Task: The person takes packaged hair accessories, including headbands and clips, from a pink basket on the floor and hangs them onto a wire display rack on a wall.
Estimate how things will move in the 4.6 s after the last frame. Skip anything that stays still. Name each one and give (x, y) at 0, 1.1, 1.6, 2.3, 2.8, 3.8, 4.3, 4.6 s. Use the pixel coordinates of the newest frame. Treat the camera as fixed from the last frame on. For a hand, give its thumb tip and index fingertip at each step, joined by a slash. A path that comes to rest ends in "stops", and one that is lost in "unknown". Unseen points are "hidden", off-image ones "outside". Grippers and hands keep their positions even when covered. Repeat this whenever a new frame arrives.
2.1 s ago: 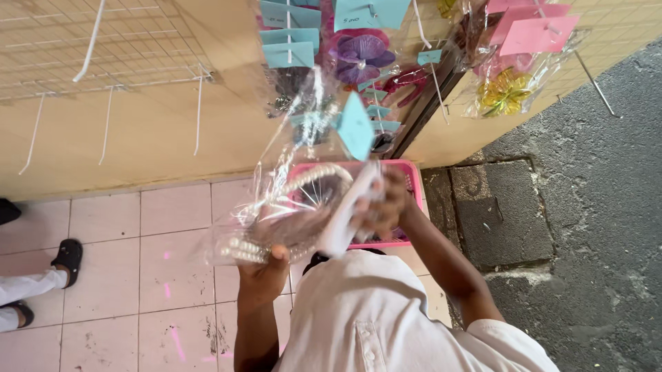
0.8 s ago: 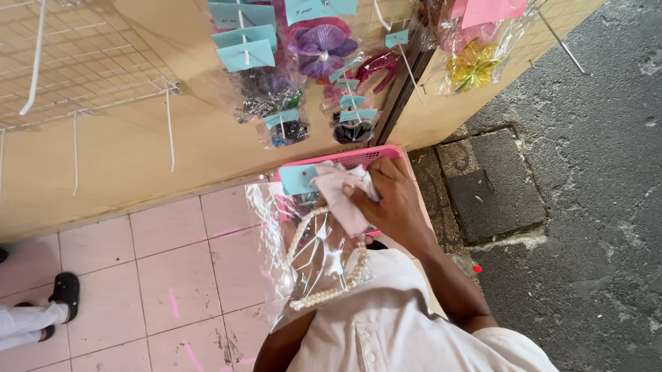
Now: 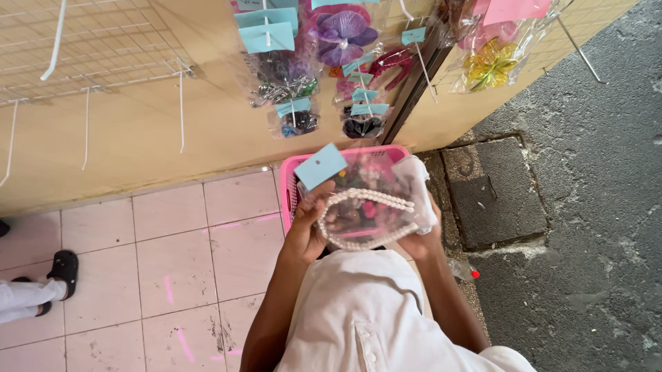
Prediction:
pearl headband in clear bag with blue tag: (362, 207) (360, 211) (367, 204) (351, 204) (353, 169) (363, 171) (354, 168) (352, 161)
folded white cloth: (416, 191) (363, 206) (365, 229) (375, 195) (330, 221) (362, 205) (334, 241) (328, 249)
left hand: (318, 204)/(330, 184) (323, 214)/(353, 181) (320, 219)/(355, 191) (322, 196)/(356, 163) (281, 181)/(343, 131) (320, 180)/(357, 143) (274, 154)/(315, 121) (270, 145)/(307, 114)
right hand: (427, 188)/(400, 180) (355, 220)/(365, 189) (359, 229)/(358, 219) (357, 226)/(361, 201) (340, 225)/(331, 200) (343, 237)/(350, 209) (344, 253)/(346, 228) (350, 250)/(354, 237)

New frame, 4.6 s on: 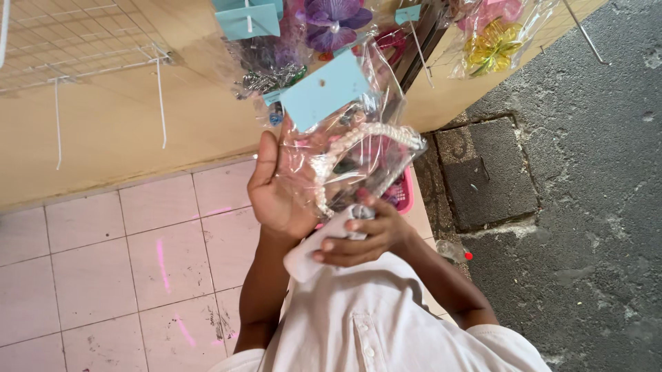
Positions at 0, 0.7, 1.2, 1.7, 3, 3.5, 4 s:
pearl headband in clear bag with blue tag: (350, 150) (317, 160) (360, 168) (384, 186) (368, 165) (344, 216) (303, 202)
folded white cloth: (326, 241) (316, 250) (419, 180) (438, 201) (356, 198) (355, 184) (338, 264)
left hand: (264, 135)/(301, 101) (229, 157)/(249, 118) (259, 192)/(287, 142) (327, 170)/(364, 157) (306, 182)/(355, 122) (341, 213)/(347, 169) (265, 181)/(284, 143)
right hand: (348, 241)/(353, 228) (331, 244)/(334, 228) (425, 169)/(409, 163) (428, 209)/(427, 193) (341, 220)/(356, 184) (353, 197)/(358, 172) (343, 280)/(343, 258)

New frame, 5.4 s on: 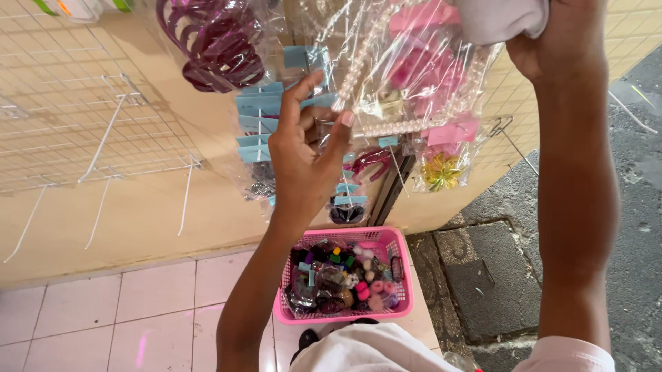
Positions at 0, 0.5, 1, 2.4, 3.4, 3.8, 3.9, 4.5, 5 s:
pearl headband in clear bag with blue tag: (403, 67) (395, 54) (387, 43) (379, 42) (379, 42) (379, 42) (379, 42) hidden hidden
folded white cloth: (502, 19) (498, 22) (495, 26) (456, 97) (473, 110) (506, 222) (435, 232) (332, 304) (349, 338)
left hand: (350, 117)/(321, 75) (344, 112)/(290, 56) (309, 110)/(323, 24) (368, 100)/(338, 46) (383, 127)/(357, 82) (337, 235)/(340, 222) (328, 256)/(330, 242) (346, 339)/(334, 300) (361, 368)/(341, 317)

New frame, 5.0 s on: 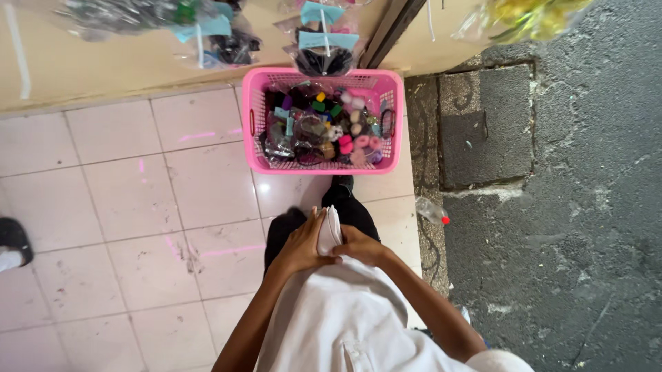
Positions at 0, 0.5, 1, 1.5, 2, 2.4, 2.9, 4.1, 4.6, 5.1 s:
folded white cloth: (330, 230) (322, 158) (317, 153) (312, 134) (342, 136) (368, 130) (387, 212) (430, 245) (438, 172) (390, 195)
pearl headband in clear bag with blue tag: (307, 126) (307, 126) (307, 126) (305, 130) (311, 132) (325, 142) (338, 212) (371, 253) (375, 187) (381, 184)
left hand: (340, 262)/(322, 206) (318, 189)/(318, 165) (306, 160)/(305, 159) (302, 139)/(286, 134) (299, 131)/(294, 133) (310, 135)/(303, 135) (296, 223)/(311, 190) (327, 285)/(366, 235) (345, 206)/(390, 165) (349, 210)/(380, 174)
right hand: (331, 251)/(320, 235) (322, 159)/(322, 160) (315, 146)/(323, 141) (315, 129)/(323, 125) (341, 131)/(340, 135) (375, 130)/(365, 122) (394, 208)/(391, 189) (451, 245)/(428, 214) (455, 172)/(453, 161) (356, 189)/(367, 193)

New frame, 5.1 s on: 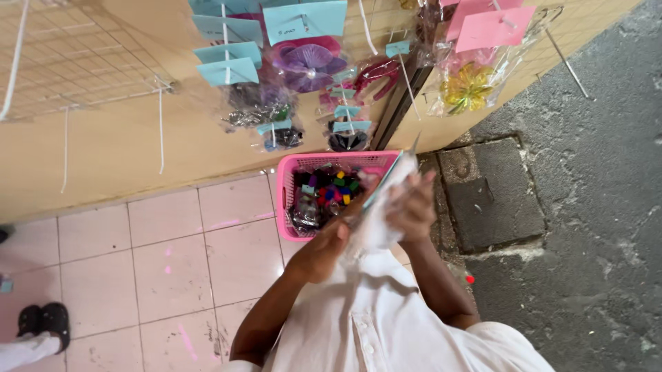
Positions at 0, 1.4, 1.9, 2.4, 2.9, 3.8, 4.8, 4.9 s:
folded white cloth: (385, 212) (317, 257) (344, 223) (325, 241) (309, 230) (281, 303) (296, 306) (315, 292)
pearl headband in clear bag with blue tag: (374, 202) (342, 207) (328, 252) (322, 228) (319, 213) (307, 249) (298, 271) (307, 268)
left hand: (346, 225)/(374, 196) (287, 229)/(333, 201) (303, 233)/(334, 204) (283, 210)/(333, 180) (272, 245)/(317, 168) (243, 244)/(300, 199) (220, 268)/(282, 202) (230, 267)/(292, 203)
right hand: (353, 211)/(362, 212) (320, 240)/(327, 226) (323, 244)/(337, 220) (318, 250)/(337, 222) (305, 235)/(308, 206) (291, 287)/(299, 278) (303, 302)/(301, 308) (323, 278)/(320, 279)

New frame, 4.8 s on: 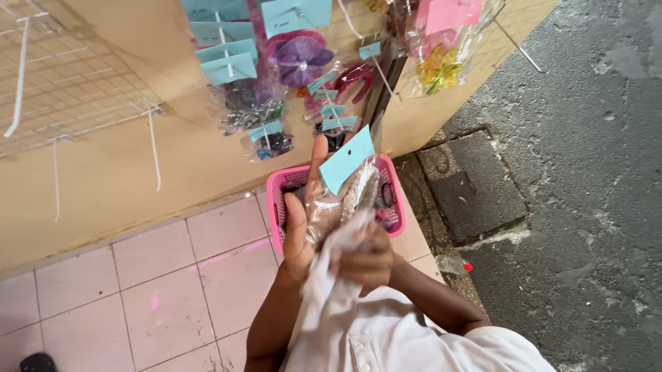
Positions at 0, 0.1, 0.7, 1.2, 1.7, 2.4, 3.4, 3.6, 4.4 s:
folded white cloth: (336, 260) (350, 249) (359, 251) (373, 202) (360, 210) (405, 166) (418, 145) (431, 157) (408, 167)
pearl headband in clear bag with blue tag: (346, 196) (353, 194) (395, 166) (374, 158) (351, 130) (399, 82) (399, 97) (387, 92) (373, 73)
left hand: (280, 195)/(320, 144) (289, 194)/(329, 144) (334, 159)/(374, 107) (307, 156)/(364, 108) (280, 121)/(327, 76) (369, 119)/(380, 93) (366, 149)/(385, 128) (346, 130)/(377, 101) (329, 145)/(345, 101)
right hand: (340, 259)/(342, 257) (354, 236)/(353, 234) (396, 269)/(378, 244) (357, 202)/(370, 186) (341, 210)/(360, 215) (391, 159)/(400, 159) (390, 166)/(403, 152) (417, 143)/(421, 139) (421, 165)/(392, 157)

